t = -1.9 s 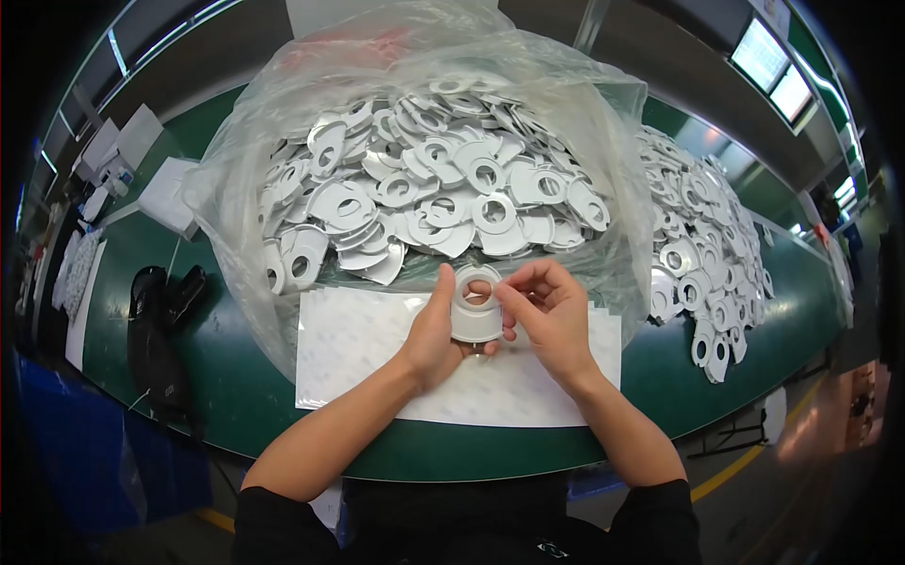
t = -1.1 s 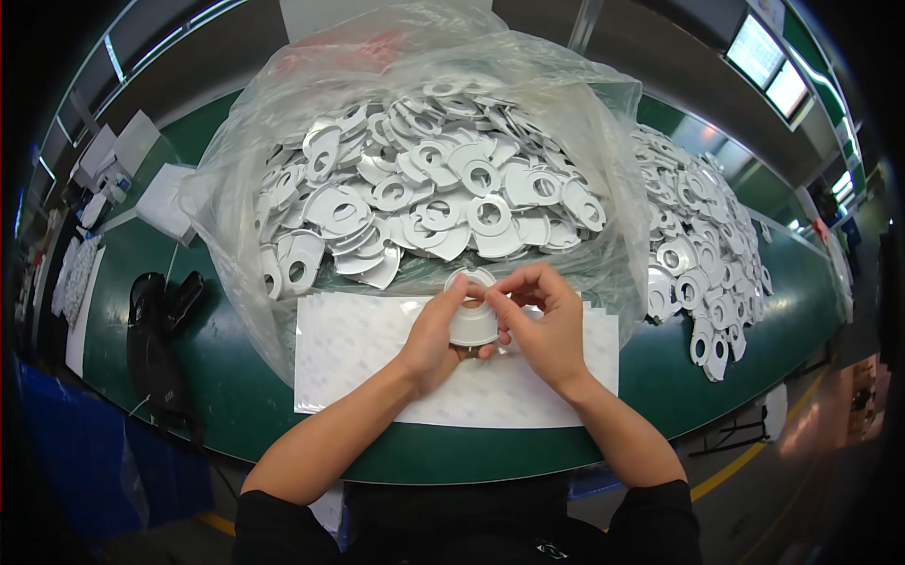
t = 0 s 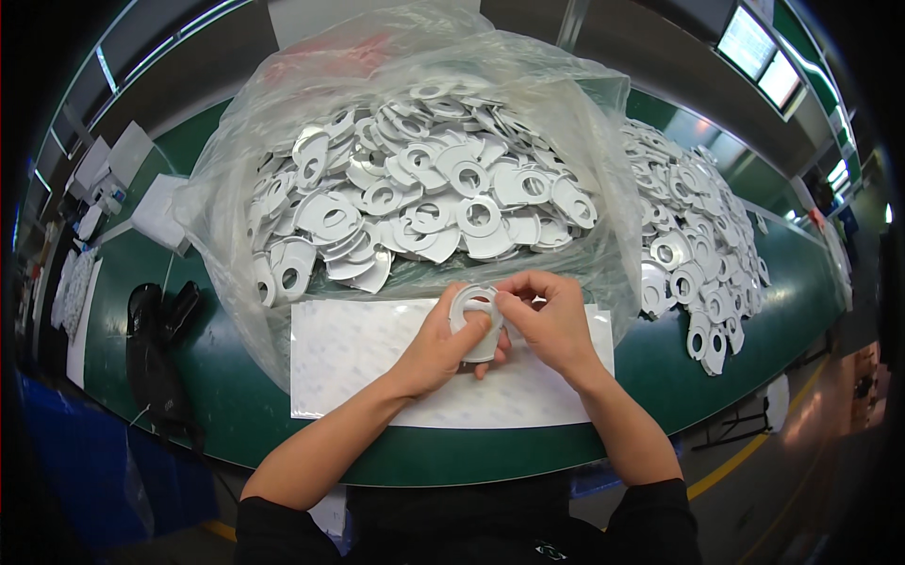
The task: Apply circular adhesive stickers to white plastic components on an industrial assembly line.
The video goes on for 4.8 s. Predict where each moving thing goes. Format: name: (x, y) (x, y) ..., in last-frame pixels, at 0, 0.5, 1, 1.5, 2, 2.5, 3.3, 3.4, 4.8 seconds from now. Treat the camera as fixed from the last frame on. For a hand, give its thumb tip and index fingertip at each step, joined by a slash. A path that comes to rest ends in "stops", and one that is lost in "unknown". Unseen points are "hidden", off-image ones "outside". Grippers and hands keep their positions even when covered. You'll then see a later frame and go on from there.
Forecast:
left hand: (487, 316)/(492, 300) (443, 280)/(496, 289) (433, 269)/(491, 287) (428, 265)/(486, 282) (439, 277)/(476, 279) (477, 285)/(491, 279) (471, 255)/(469, 245) (452, 225)/(449, 217) (364, 98)/(355, 110)
right hand: (497, 297)/(495, 295) (483, 307)/(518, 316) (498, 325)/(513, 312) (490, 279)/(502, 288) (715, 292)/(749, 292) (665, 319)/(714, 290) (705, 276)/(716, 256) (705, 275)/(716, 257) (426, 78)/(433, 77)

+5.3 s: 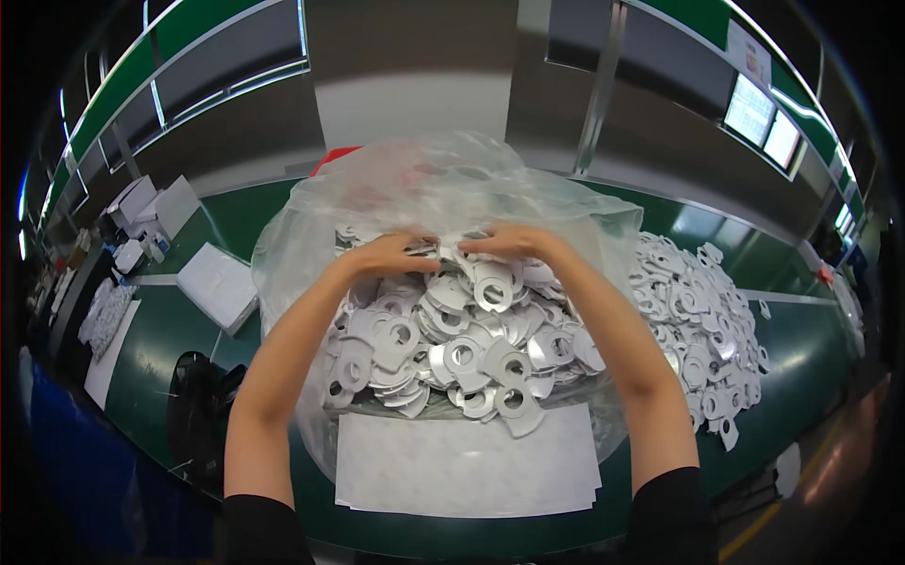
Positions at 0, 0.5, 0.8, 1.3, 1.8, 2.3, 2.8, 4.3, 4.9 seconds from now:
glossy white sticker sheet: (467, 463) (467, 463) (467, 463) (467, 463) (467, 463) (467, 463) (467, 463) (514, 472) (517, 475)
left hand: (433, 265)/(430, 238) (403, 214)/(400, 205) (423, 230)/(422, 227) (411, 224)/(419, 226) (409, 312)/(402, 294) (530, 446)/(540, 399) (541, 405)/(538, 356) (445, 396)/(453, 361) (495, 416)/(492, 387)
right hand: (460, 249)/(474, 244) (478, 207)/(474, 194) (476, 232)/(471, 222) (444, 221)/(442, 210) (465, 312)/(456, 275) (549, 442)/(544, 417) (562, 394)/(554, 365) (523, 452)/(533, 438) (518, 452)/(524, 431)

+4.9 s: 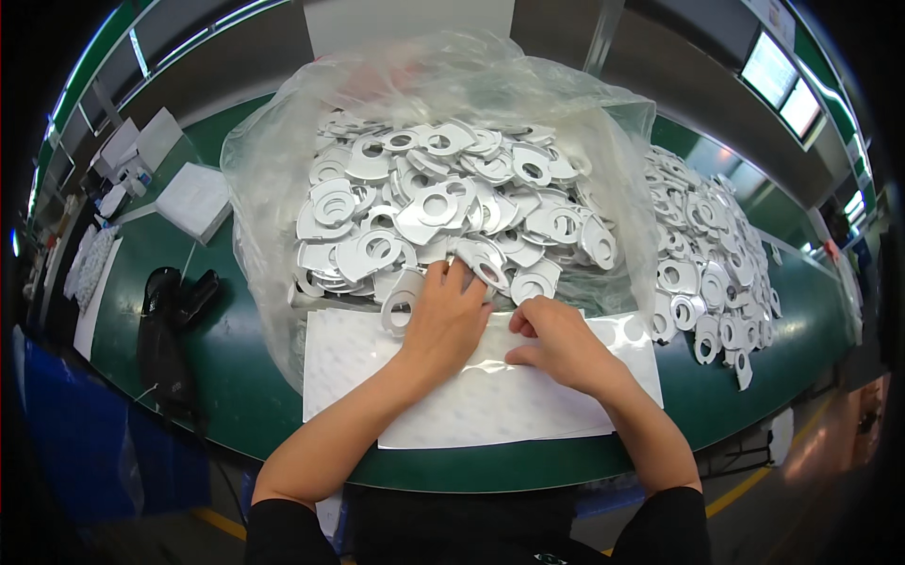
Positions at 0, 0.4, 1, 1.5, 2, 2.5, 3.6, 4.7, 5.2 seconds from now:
white plastic component: (478, 264) (456, 255) (497, 309) (474, 310) (487, 319) (491, 322) (491, 322) (506, 339) (494, 332)
white plastic component: (400, 304) (402, 310) (404, 322) stops
clear ring sticker: hidden hidden hidden (533, 381) (513, 297) (497, 307) (494, 307) hidden hidden
left hand: (487, 312)/(484, 276) (455, 292)/(440, 248) (486, 301)/(492, 287) (437, 276)/(488, 294) (452, 279)/(517, 306) (457, 280)/(518, 313) (457, 281)/(516, 315) (475, 291)/(530, 339) (459, 272)/(517, 327)
right hand: (513, 358)/(521, 333) (512, 357)/(518, 348) (518, 356)/(525, 346) (555, 373)/(564, 369) (542, 298)/(536, 303) (520, 313)/(521, 318) (516, 315)/(522, 312) (508, 322)/(547, 330) (525, 320)/(538, 322)

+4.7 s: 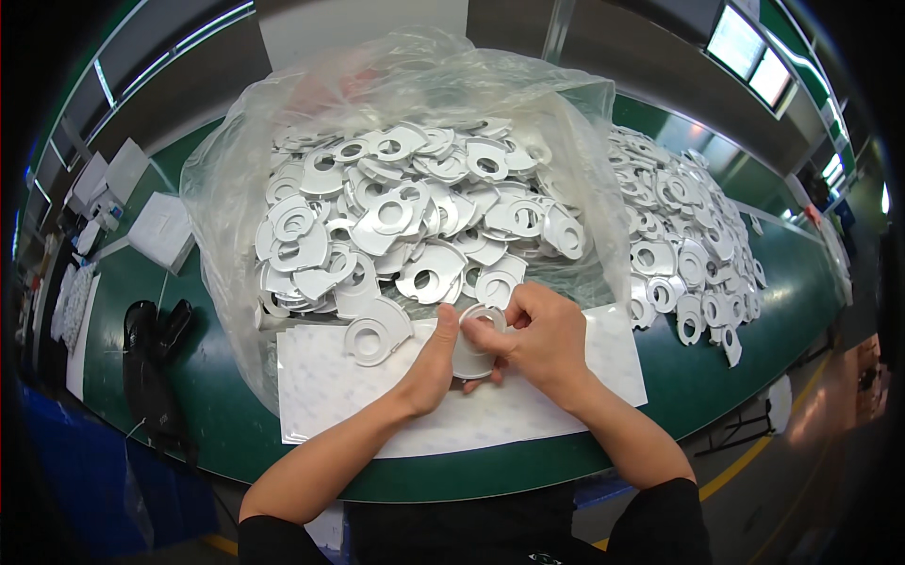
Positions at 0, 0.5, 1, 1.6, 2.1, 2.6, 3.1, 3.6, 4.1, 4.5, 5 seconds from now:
white plastic component: (376, 333) (376, 333) (379, 328) (408, 300) (457, 323) (460, 321) (462, 337) stops
clear ring sticker: hidden hidden hidden hidden hidden hidden (534, 266) (472, 311) (461, 318) stops
left hand: (438, 298)/(502, 341) (422, 279)/(487, 330) (380, 339)/(346, 314) (424, 300)/(402, 312) (421, 287)/(465, 310) (424, 286)/(470, 306) (456, 298)/(482, 326) (417, 285)/(481, 315) stops
right hand: (477, 325)/(519, 329) (495, 321)/(510, 321) (657, 216)/(640, 203) (473, 422)/(471, 400) (465, 434)/(464, 417) (477, 442)/(482, 429) (553, 277)/(549, 283) (499, 309)/(499, 312) (485, 322)/(486, 326) stops

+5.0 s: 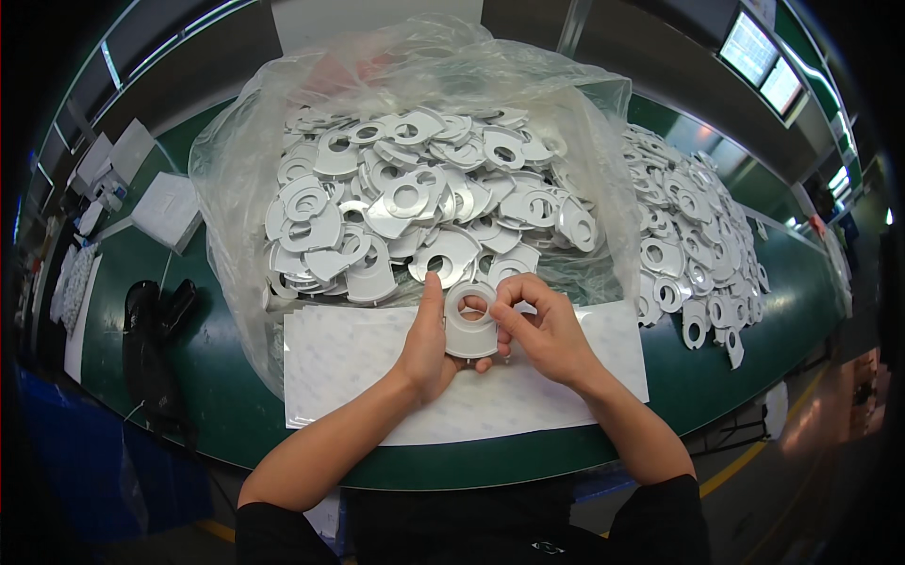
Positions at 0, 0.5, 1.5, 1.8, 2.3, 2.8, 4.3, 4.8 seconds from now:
white plastic component: (471, 321) (471, 320) (478, 328) (485, 332) (488, 333) (479, 329) hidden hidden
left hand: (425, 270)/(492, 307) (421, 270)/(483, 309) (479, 312)/(497, 304) (488, 314)/(503, 312) (452, 289)/(494, 285) (433, 274)/(493, 287) (315, 231)/(308, 215) (301, 200)/(276, 222)
right hand: (494, 310)/(496, 316) (491, 311)/(500, 301) (503, 304)/(499, 302) (498, 300)/(509, 310) (477, 317)/(524, 317) (506, 301)/(510, 304) (593, 257)/(591, 240) (468, 392)/(464, 364)

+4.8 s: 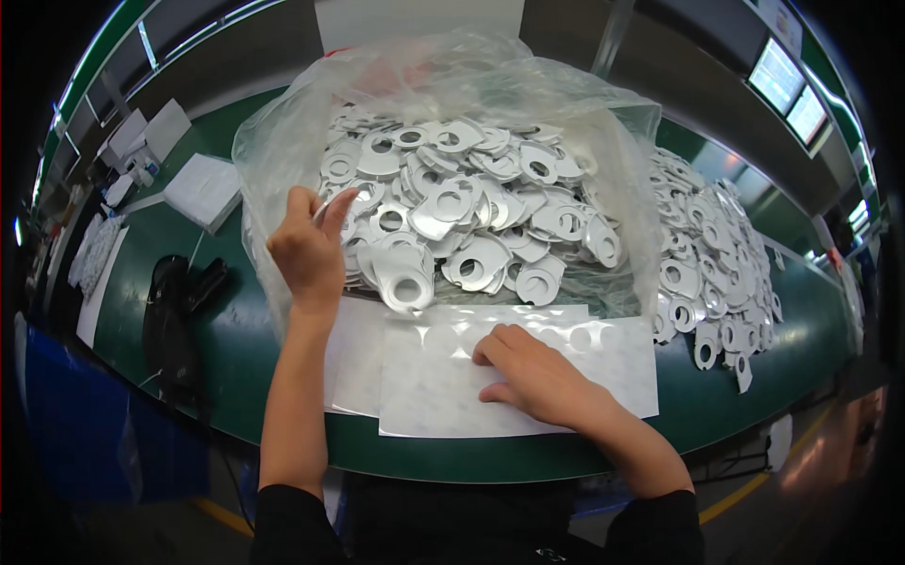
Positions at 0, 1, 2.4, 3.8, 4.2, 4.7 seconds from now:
white plastic component: (339, 206) (502, 295) (503, 307) (512, 322) (513, 327) (514, 332)
clear ring sticker: hidden (516, 336) (507, 291) (515, 308) hidden hidden
left hand: (347, 194)/(320, 212) (495, 284)/(512, 275) (474, 270)/(524, 293) (522, 311)/(533, 313) (475, 268)/(538, 318) (479, 266)/(535, 328)
right hand: (488, 391)/(488, 364) (541, 335)/(554, 319) (527, 299)/(536, 291) (539, 299)/(538, 300) (537, 299)/(544, 307) (525, 323)/(563, 317)

